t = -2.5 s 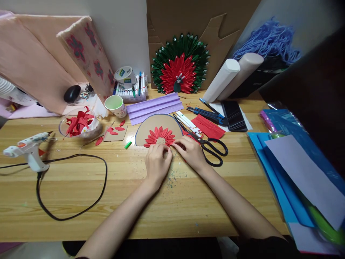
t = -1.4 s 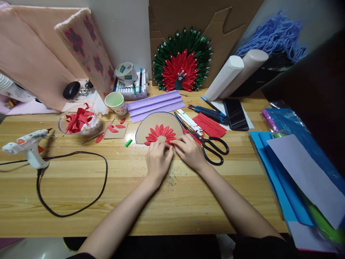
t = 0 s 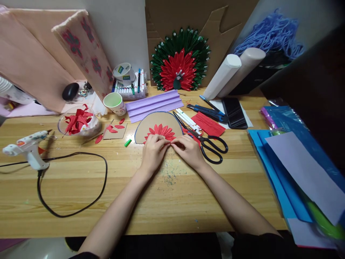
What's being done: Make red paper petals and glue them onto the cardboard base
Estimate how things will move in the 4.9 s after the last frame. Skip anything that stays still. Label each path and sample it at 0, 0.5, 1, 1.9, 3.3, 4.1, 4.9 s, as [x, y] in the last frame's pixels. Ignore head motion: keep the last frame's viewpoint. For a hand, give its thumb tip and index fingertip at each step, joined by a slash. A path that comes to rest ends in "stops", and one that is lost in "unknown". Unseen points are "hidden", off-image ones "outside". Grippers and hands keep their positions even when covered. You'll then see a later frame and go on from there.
left hand: [169, 144]/[170, 142] [170, 144]/[171, 142] [169, 143]/[171, 142] [165, 143]/[166, 139] [155, 138]/[159, 141] stops

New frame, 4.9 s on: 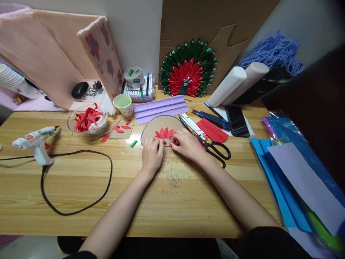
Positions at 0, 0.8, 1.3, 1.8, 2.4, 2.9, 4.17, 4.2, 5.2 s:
left hand: [162, 140]/[166, 143] [171, 146]/[171, 146] [171, 146]/[171, 146] [171, 146]/[171, 146] [171, 145]/[170, 146] [171, 145]/[170, 146] [174, 147]/[176, 142] stops
right hand: [174, 143]/[174, 145] [180, 148]/[179, 146] [179, 147]/[177, 147] [180, 147]/[178, 147] [180, 146]/[179, 148] [181, 146]/[180, 148] [182, 145]/[181, 146] [182, 145]/[181, 146] [179, 143]/[178, 145]

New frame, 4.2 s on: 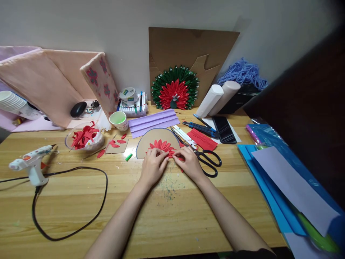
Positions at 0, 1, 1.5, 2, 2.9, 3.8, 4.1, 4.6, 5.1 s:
semicircular cardboard base with red petals: [158, 142] [158, 142] [158, 142] [158, 143] [158, 145] [160, 147] [161, 149] [147, 138] [128, 110]
left hand: [167, 158]/[169, 153] [166, 157]/[169, 154] [167, 158]/[169, 155] [164, 157]/[167, 153] [146, 151]/[146, 147] [142, 154]/[139, 152] [140, 153]/[140, 159] [128, 144]/[131, 142] [105, 135]/[110, 130]
right hand: [175, 156]/[174, 156] [172, 154]/[172, 156] [173, 154]/[174, 158] [178, 153]/[178, 156] [172, 159]/[167, 156] [179, 149]/[178, 152] [185, 152]/[183, 155] [185, 151]/[183, 152] [184, 171]/[176, 161]

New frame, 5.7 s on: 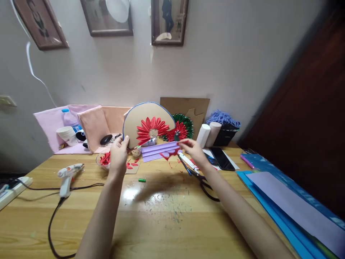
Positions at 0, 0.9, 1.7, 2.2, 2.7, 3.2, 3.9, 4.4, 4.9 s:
semicircular cardboard base with red petals: [149, 124] [144, 122] [99, 116] [123, 120] [185, 144] [172, 167] [171, 160] [171, 154] [174, 146]
small cardboard square: [132, 168] [132, 168] [132, 168] [132, 168] [133, 168] [134, 169] [127, 164] [121, 159] [144, 177]
red ribbon scraps: [169, 153] [170, 170] hidden hidden hidden hidden hidden hidden hidden
left hand: [131, 136]/[132, 135] [122, 133]/[123, 132] [66, 138]/[72, 136] [94, 136]/[98, 134] [149, 158]/[146, 164] [130, 168]/[125, 169] [131, 168]/[127, 170] [125, 160]/[125, 157] [140, 170]/[138, 176]
right hand: [178, 146]/[176, 145] [174, 168]/[173, 169] unknown

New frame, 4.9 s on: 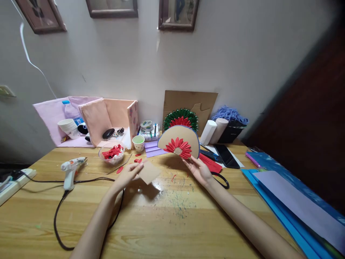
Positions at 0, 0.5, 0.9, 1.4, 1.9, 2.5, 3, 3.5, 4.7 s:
semicircular cardboard base with red petals: [179, 142] [168, 163] [165, 161] stops
small cardboard square: [148, 172] [160, 183] [163, 175] [181, 170] [182, 173] [183, 194] [187, 189] [186, 187] [184, 175]
white marker pen: hidden hidden hidden hidden hidden [193, 156] [193, 156] [193, 156] [211, 176]
left hand: [144, 165]/[142, 171] [156, 174]/[157, 181] [151, 168]/[152, 174] [127, 155]/[130, 144] [159, 181]/[155, 165] [158, 176]/[162, 166] [189, 198]/[187, 178] [188, 196]/[185, 176] [198, 186]/[203, 191]
right hand: [191, 157]/[189, 155] [185, 164]/[184, 162] [158, 176]/[156, 171] [180, 162]/[177, 164] [182, 166]/[183, 161] [184, 180]/[183, 178] [216, 182]/[217, 182] [199, 158]/[196, 157] [195, 182]/[197, 184]

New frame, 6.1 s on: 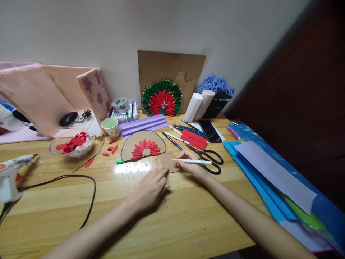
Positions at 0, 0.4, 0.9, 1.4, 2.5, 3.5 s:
right hand: [176, 160]/[179, 160] [172, 164]/[179, 168] [172, 165]/[181, 170] [175, 165]/[183, 169] [171, 161]/[178, 167] [171, 160]/[179, 166]

